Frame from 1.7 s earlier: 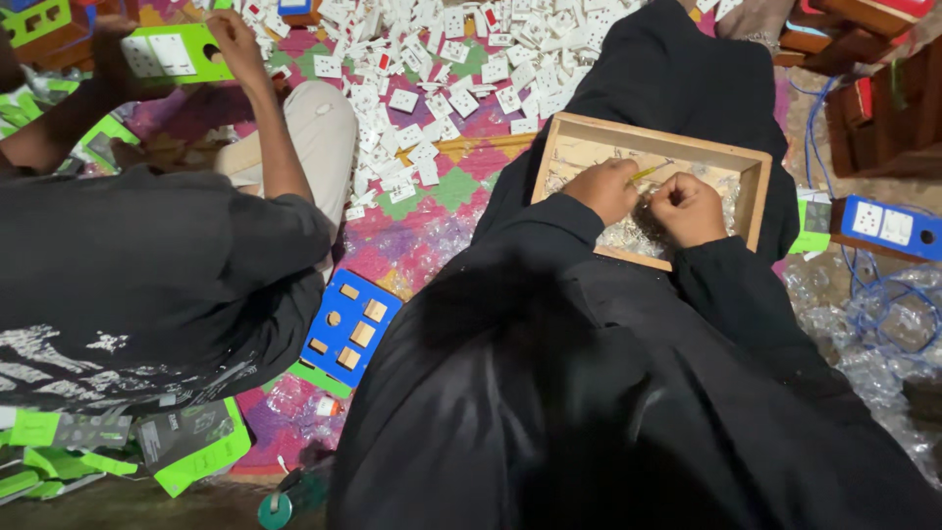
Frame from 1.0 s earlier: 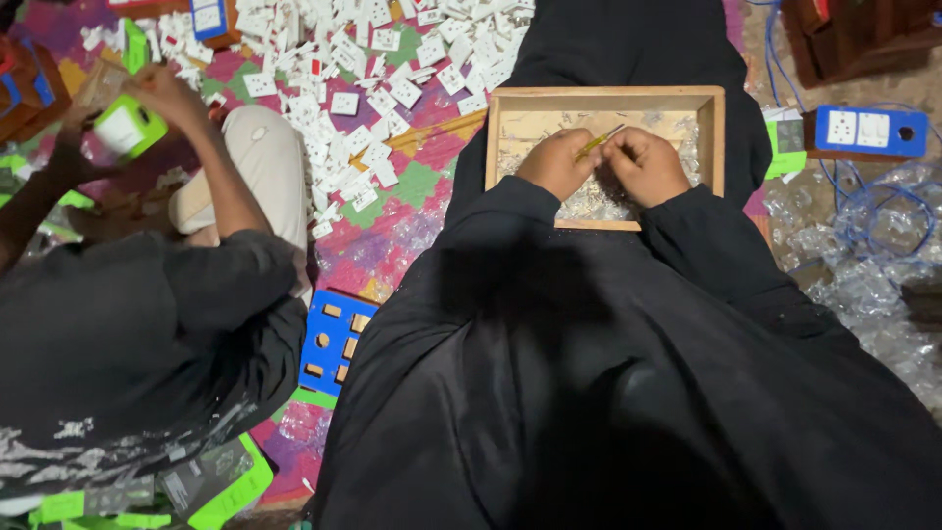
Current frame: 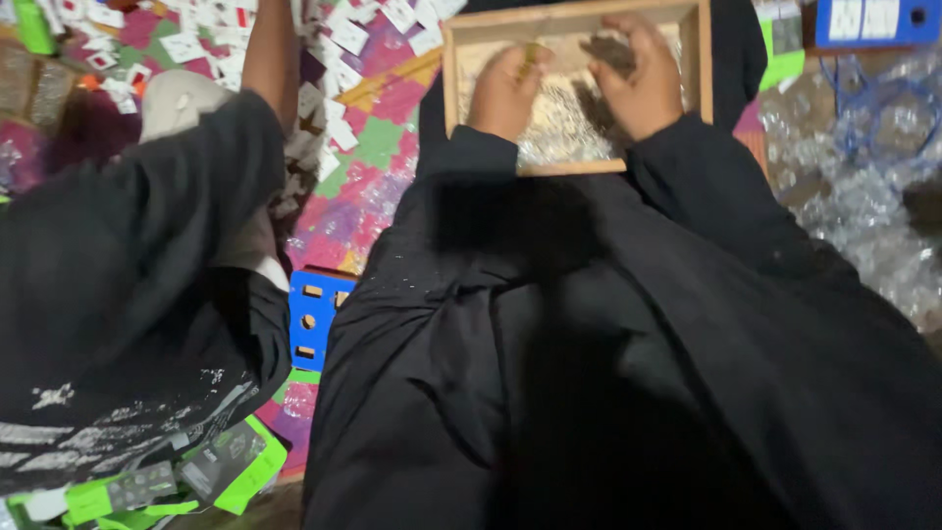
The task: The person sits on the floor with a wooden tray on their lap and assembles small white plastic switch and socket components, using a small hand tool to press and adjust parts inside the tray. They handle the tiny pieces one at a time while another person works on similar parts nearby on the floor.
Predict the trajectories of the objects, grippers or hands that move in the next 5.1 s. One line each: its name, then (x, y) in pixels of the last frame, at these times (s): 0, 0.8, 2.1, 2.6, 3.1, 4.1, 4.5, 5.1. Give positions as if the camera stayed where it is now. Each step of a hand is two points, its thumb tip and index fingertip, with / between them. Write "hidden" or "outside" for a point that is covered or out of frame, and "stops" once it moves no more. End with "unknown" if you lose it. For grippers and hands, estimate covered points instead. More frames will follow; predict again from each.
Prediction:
small yellow screwdriver: (528, 59) (508, 84) (529, 65) (540, 60) (545, 66) (580, 57) stops
small clear plastic screw packet: hidden hidden (555, 94) (556, 81) (560, 76) (578, 66) (585, 61) (588, 59)
left hand: (544, 60)/(548, 46) (483, 88)/(488, 89) (551, 83)/(545, 85) (560, 79)/(556, 61) (560, 75)/(549, 83) (582, 66)/(570, 59) (571, 68)/(559, 44) (559, 78)/(567, 62)
right hand: (598, 64)/(608, 27) (639, 50)/(636, 51) (567, 73)/(567, 81) (566, 81)/(569, 81) (577, 74)/(579, 78) (586, 70)/(581, 71) (584, 37)/(579, 48) (595, 20)/(588, 32)

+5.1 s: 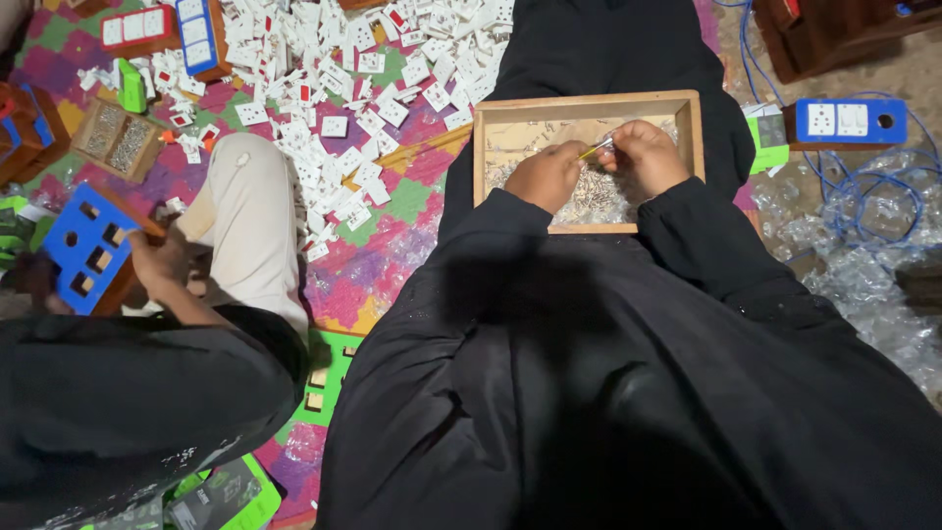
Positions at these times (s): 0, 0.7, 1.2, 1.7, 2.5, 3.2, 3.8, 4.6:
small yellow screwdriver: (593, 149) (584, 158) (586, 152) (591, 149) (585, 150) (568, 134) (558, 153) hidden
small clear plastic screw packet: (605, 150) (589, 164) (589, 159) (596, 156) (599, 158) hidden hidden hidden
left hand: (579, 164)/(587, 151) (573, 165)/(572, 160) (584, 153)/(585, 152) (586, 151)/(576, 148) (604, 151)/(592, 150) (566, 148)/(562, 137) (570, 166)/(569, 158) (392, 167)/(382, 168)
right hand: (611, 121)/(605, 130) (591, 148)/(586, 147) (590, 143)/(586, 139) (592, 147)/(599, 156) (592, 168)/(598, 170) (590, 179)/(594, 181) (588, 164)/(590, 168) (599, 153)/(599, 150)

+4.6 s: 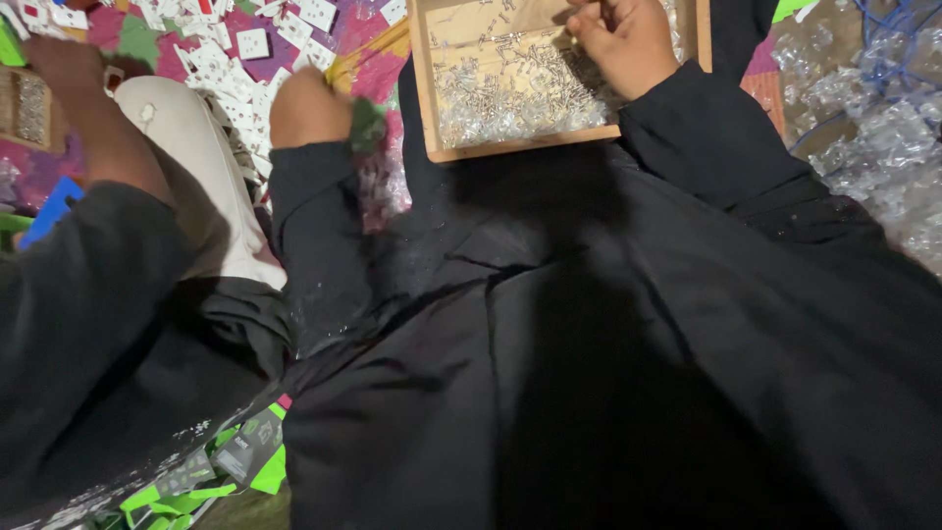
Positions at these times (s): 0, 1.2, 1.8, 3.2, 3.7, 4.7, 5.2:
small yellow screwdriver: hidden outside outside (537, 33) (553, 19) (575, 34) (581, 17)
small clear plastic screw packet: hidden (561, 9) (582, 15) (553, 36) (571, 22) (580, 40) (599, 5)
left hand: (325, 85)/(314, 88) outside (588, 1)/outside (551, 37)/(539, 38) (547, 33)/(545, 14) (567, 42)/(563, 38) (573, 33)/(563, 26)
right hand: (572, 23)/(571, 19) (569, 8)/(564, 6) outside (553, 37)/(554, 38) outside (591, 21)/(590, 14) (590, 4)/(591, 21)

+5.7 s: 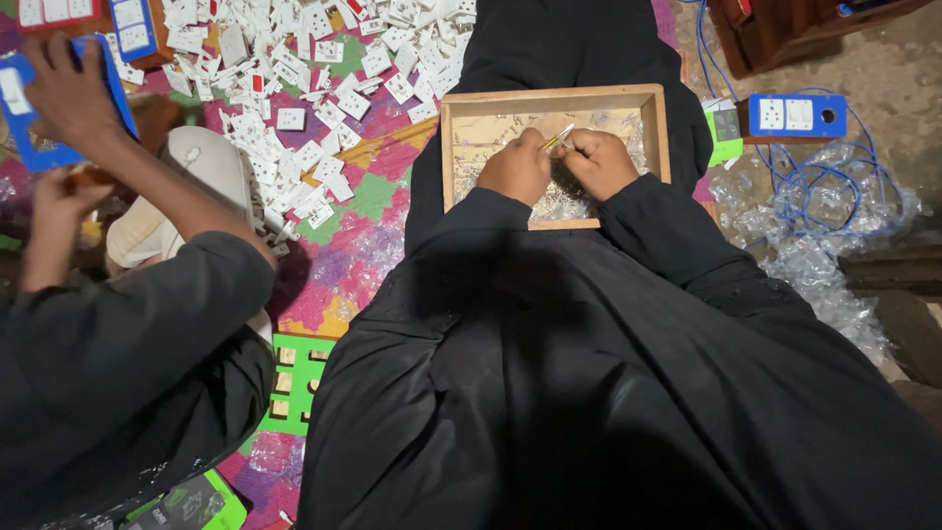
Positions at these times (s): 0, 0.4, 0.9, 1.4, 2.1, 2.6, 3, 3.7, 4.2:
small yellow screwdriver: (555, 140) (545, 145) (540, 149) (547, 143) (540, 150) (440, 130) (404, 146) (514, 160) (521, 143)
small clear plastic screw packet: (564, 143) (556, 158) (548, 160) (546, 162) (553, 160) hidden hidden hidden hidden
left hand: (540, 144)/(533, 142) (561, 153)/(554, 144) (555, 157)/(552, 152) (533, 157)/(537, 141) (541, 164)/(544, 154) (444, 133)/(439, 129) (404, 162)/(397, 156) (494, 166)/(496, 163) (537, 158)/(541, 145)
right hand: (563, 153)/(561, 159) (555, 163)/(559, 168) (553, 169)/(561, 172) (556, 173)/(562, 177) (570, 162)/(569, 163) (582, 142)/(576, 135) (582, 139)/(579, 128) (580, 143)/(576, 134) (557, 169)/(563, 170)

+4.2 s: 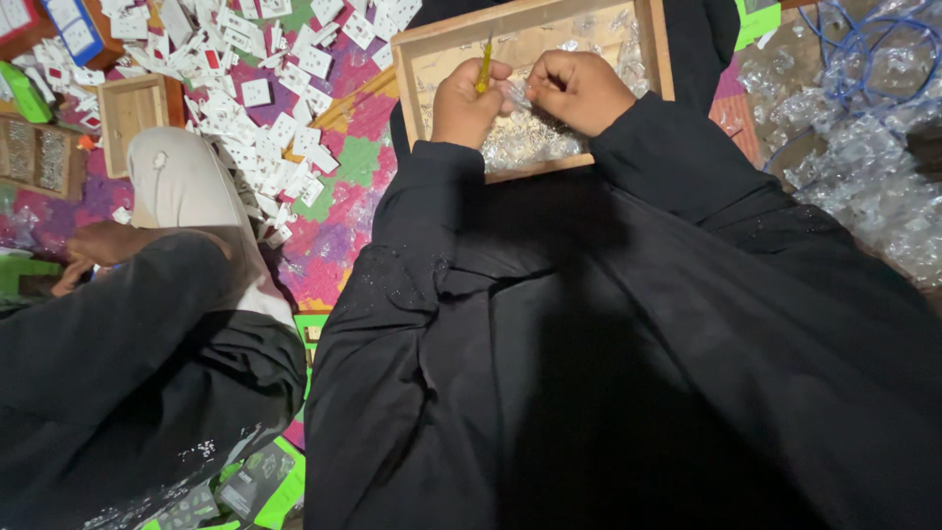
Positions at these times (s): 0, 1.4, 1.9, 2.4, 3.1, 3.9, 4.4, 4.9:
small yellow screwdriver: (484, 68) (515, 85) (533, 52) (539, 43) hidden hidden (517, 41) (533, 41)
small clear plastic screw packet: (517, 94) (530, 91) (548, 60) (558, 33) hidden hidden hidden hidden
small clear plastic screw packet: hidden hidden hidden hidden hidden (526, 107) (539, 56) (539, 63)
left hand: (506, 83)/(508, 66) (524, 93)/(516, 90) (539, 67)/(528, 50) (534, 52)/(539, 35) (532, 44)/(530, 41) (498, 31)/(496, 27) (539, 40)/(526, 41) (531, 56)/(519, 49)
right hand: (531, 93)/(539, 91) (541, 99)/(543, 93) (556, 56)/(549, 55) outside/(551, 11) (531, 38)/(528, 32) (537, 91)/(538, 94) (539, 61)/(541, 57) (544, 63)/(544, 71)

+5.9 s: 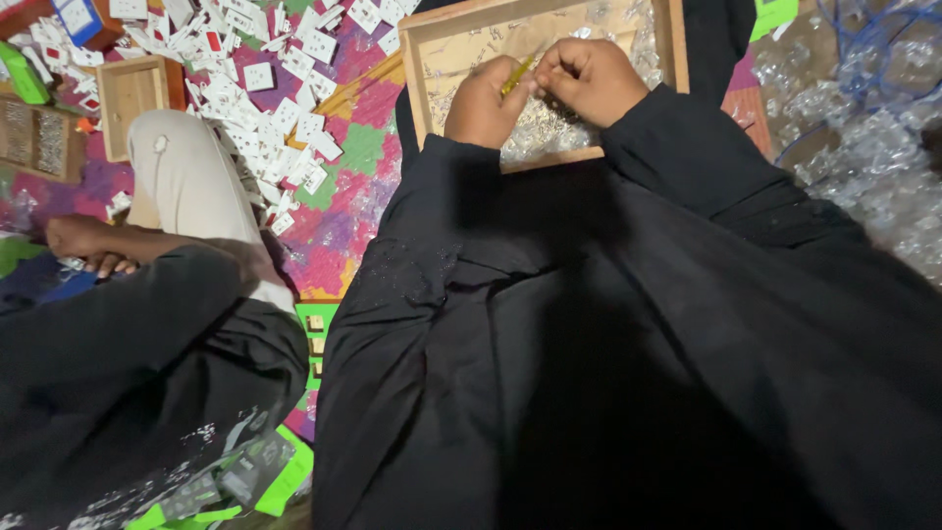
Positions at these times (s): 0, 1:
left hand: (534, 78)/(522, 81) (511, 81)/(514, 68)
right hand: (545, 79)/(543, 77) (572, 17)/(572, 20)

